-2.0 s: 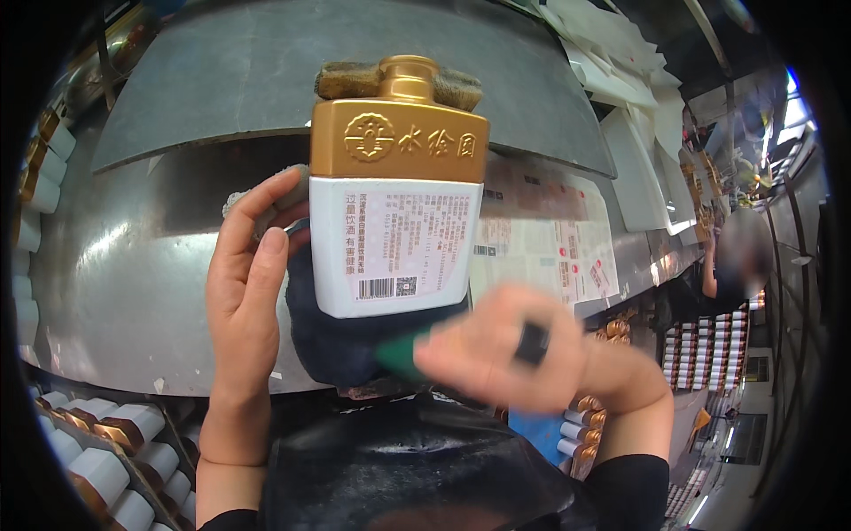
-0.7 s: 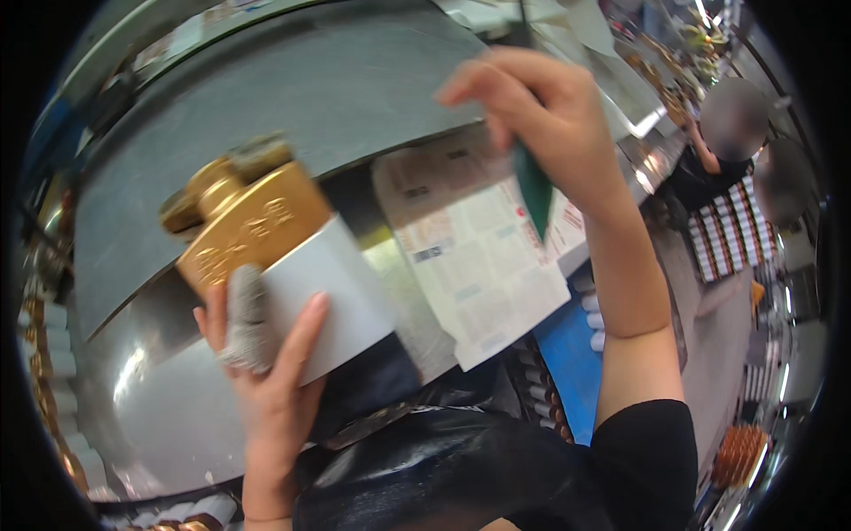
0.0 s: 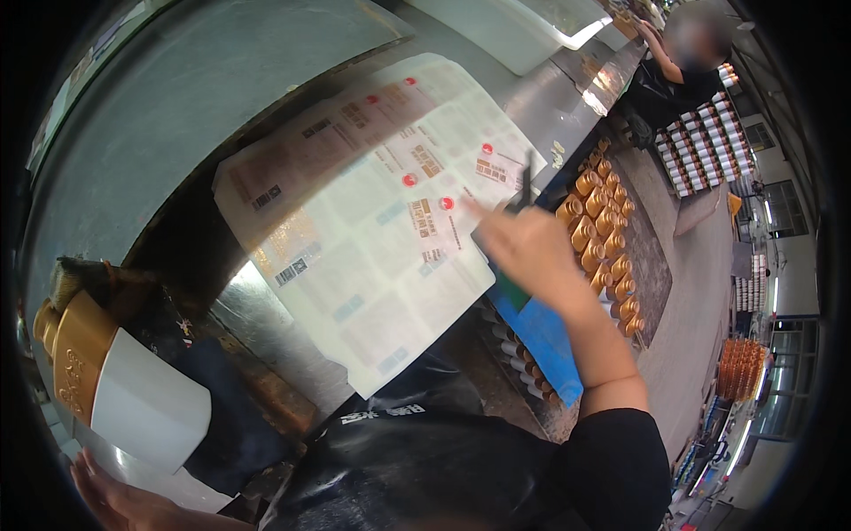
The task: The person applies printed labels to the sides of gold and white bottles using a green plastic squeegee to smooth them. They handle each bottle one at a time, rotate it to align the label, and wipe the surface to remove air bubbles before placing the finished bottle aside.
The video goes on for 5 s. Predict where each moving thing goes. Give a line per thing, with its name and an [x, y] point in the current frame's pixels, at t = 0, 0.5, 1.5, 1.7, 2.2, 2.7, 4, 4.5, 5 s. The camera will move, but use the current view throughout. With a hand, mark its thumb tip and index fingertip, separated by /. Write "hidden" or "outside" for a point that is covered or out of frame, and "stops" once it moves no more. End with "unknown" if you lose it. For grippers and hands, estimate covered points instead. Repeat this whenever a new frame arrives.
gold and white bottle: [126, 385] [125, 381] [123, 373] [119, 387] [129, 372] [120, 384] [129, 353] [137, 348] [137, 356]
green plastic squeegee: [512, 287] [546, 175] [181, 494] [222, 458] [223, 421] hidden hidden hidden hidden
thin black notched gauge strip: [527, 183] [562, 95] [62, 379] [108, 316] [125, 263] [258, 437] [246, 403] stops
large printed label with red logo: [499, 165] [499, 165] [167, 408] [173, 386] [172, 387] [163, 385] [161, 356] [167, 363] [160, 370]
left hand: [96, 490]/[75, 464] [90, 472]/[76, 455] [203, 459]/[85, 393] [156, 450]/[79, 383] [111, 410]/[63, 373] [133, 431]/[107, 392] [164, 413]/[173, 388] [149, 378]/[106, 340] [139, 372]/[95, 337]
right hand: [489, 234]/[470, 206] [524, 137]/[519, 115] [133, 448]/[150, 445] [158, 407]/[167, 396] [155, 383]/[133, 280] [256, 462]/[217, 447] [265, 452]/[248, 448] [267, 453]/[253, 450] [275, 457]/[264, 464]

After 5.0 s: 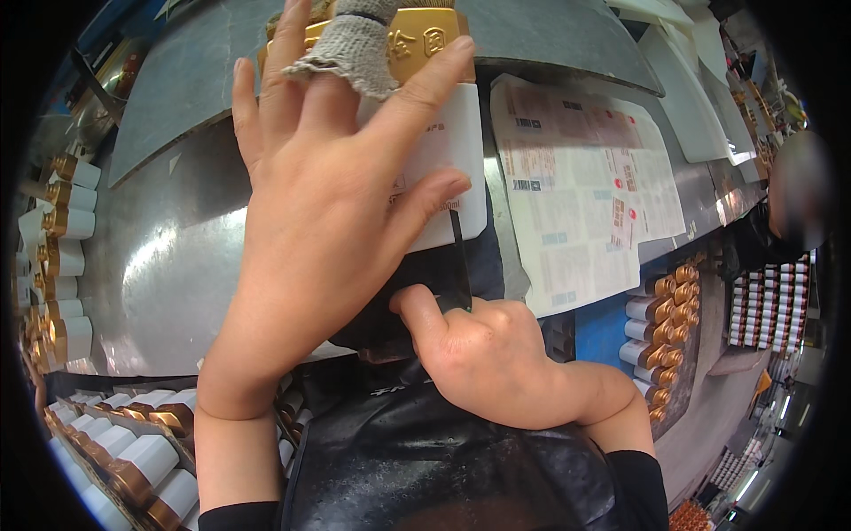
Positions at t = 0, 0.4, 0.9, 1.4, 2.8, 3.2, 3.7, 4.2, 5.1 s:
gold and white bottle: [425, 126] [385, 129] [381, 130] [377, 128] [379, 128] [376, 126] [382, 130] [393, 130] [383, 127]
green plastic squeegee: hidden hidden hidden [462, 400] [617, 146] [586, 165] [580, 177] [514, 243] [427, 43]
thin black notched gauge strip: [461, 256] [465, 258] [467, 259] [486, 307] hidden hidden [641, 76] [525, 84] hidden
large printed label with red logo: [428, 159] [387, 177] [389, 177] [389, 173] [398, 176] [388, 171] [408, 175] stops
left hand: [405, 141]/[454, 63] [362, 168]/[332, 62] [307, 157]/[278, 63] [264, 166]/[243, 81] [320, 243]/[276, 120] [347, 241]/[275, 115] [367, 229]/[282, 115] [354, 204]/[284, 109] [329, 220]/[278, 123]
right hand: [443, 328]/[439, 326] [443, 328]/[438, 322] [442, 326]/[436, 318] [453, 325]/[447, 310] [655, 95]/[608, 98] [603, 147]/[588, 108] [597, 145]/[586, 123] [453, 185]/[517, 179] [425, 98]/[365, 60]

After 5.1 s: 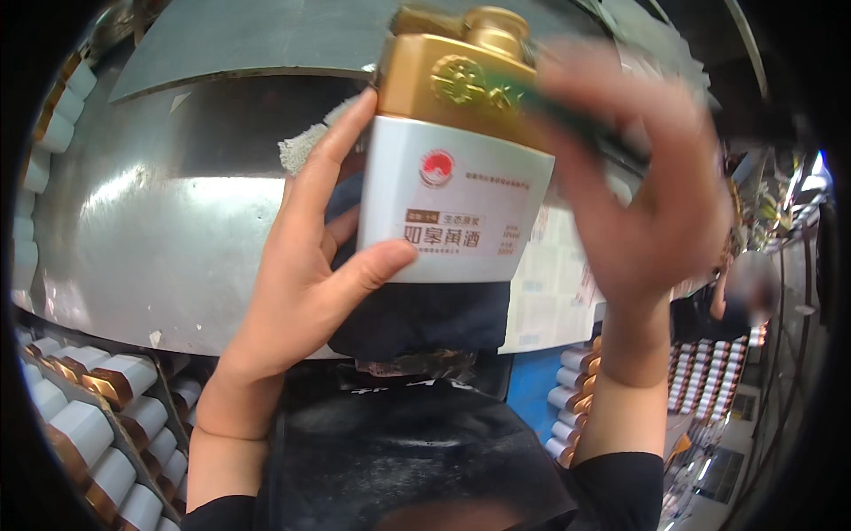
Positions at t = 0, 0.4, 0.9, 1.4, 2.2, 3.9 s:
gold and white bottle: [456, 153] [463, 155] [472, 153] [428, 143] [327, 164] [456, 157]
green plastic squeegee: [565, 119] [468, 300] [404, 259] [392, 203] [604, 293] [703, 292]
thin black notched gauge strip: [751, 126] [602, 303] [575, 217] [382, 293] [633, 243] [701, 191]
large printed label with red logo: [465, 206] [469, 206] [471, 189] [413, 175] [301, 214] [438, 209]
small clear text label strip: hidden hidden hidden hidden [598, 235] [672, 221]
left hand: [408, 229]/[358, 106] [338, 181]/[342, 108] [301, 176]/[317, 114] [264, 153]/[286, 98] [205, 90]/[214, 52] [331, 69]/[363, 18]
right hand: [529, 154]/[520, 108] [544, 239]/[544, 229] [458, 238]/[436, 225] [409, 308]/[423, 294] [609, 262]/[602, 245] [694, 227]/[679, 227]

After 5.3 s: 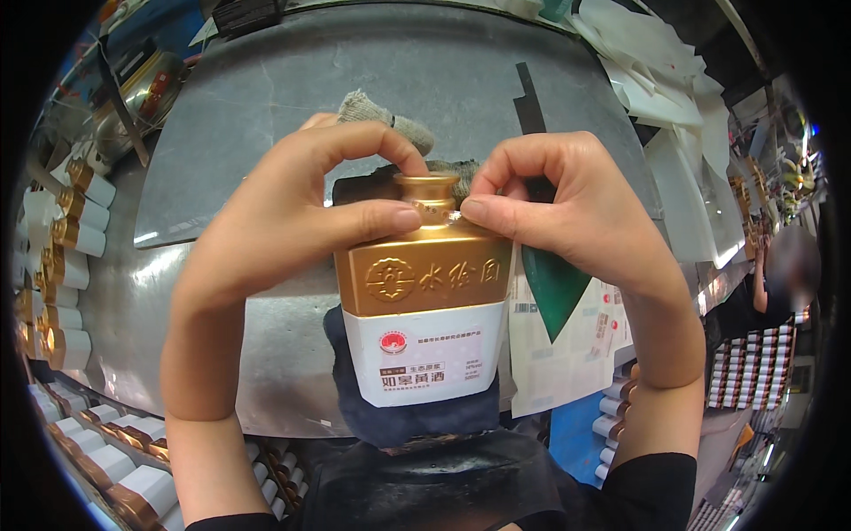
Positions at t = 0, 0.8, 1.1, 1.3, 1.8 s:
thin black notched gauge strip: [529, 104] [513, 83] stops
left hand: [422, 210]/[390, 183] [394, 175]/[363, 208] [417, 198]/[381, 178] [421, 219]/[391, 184] [413, 223]/[389, 185]

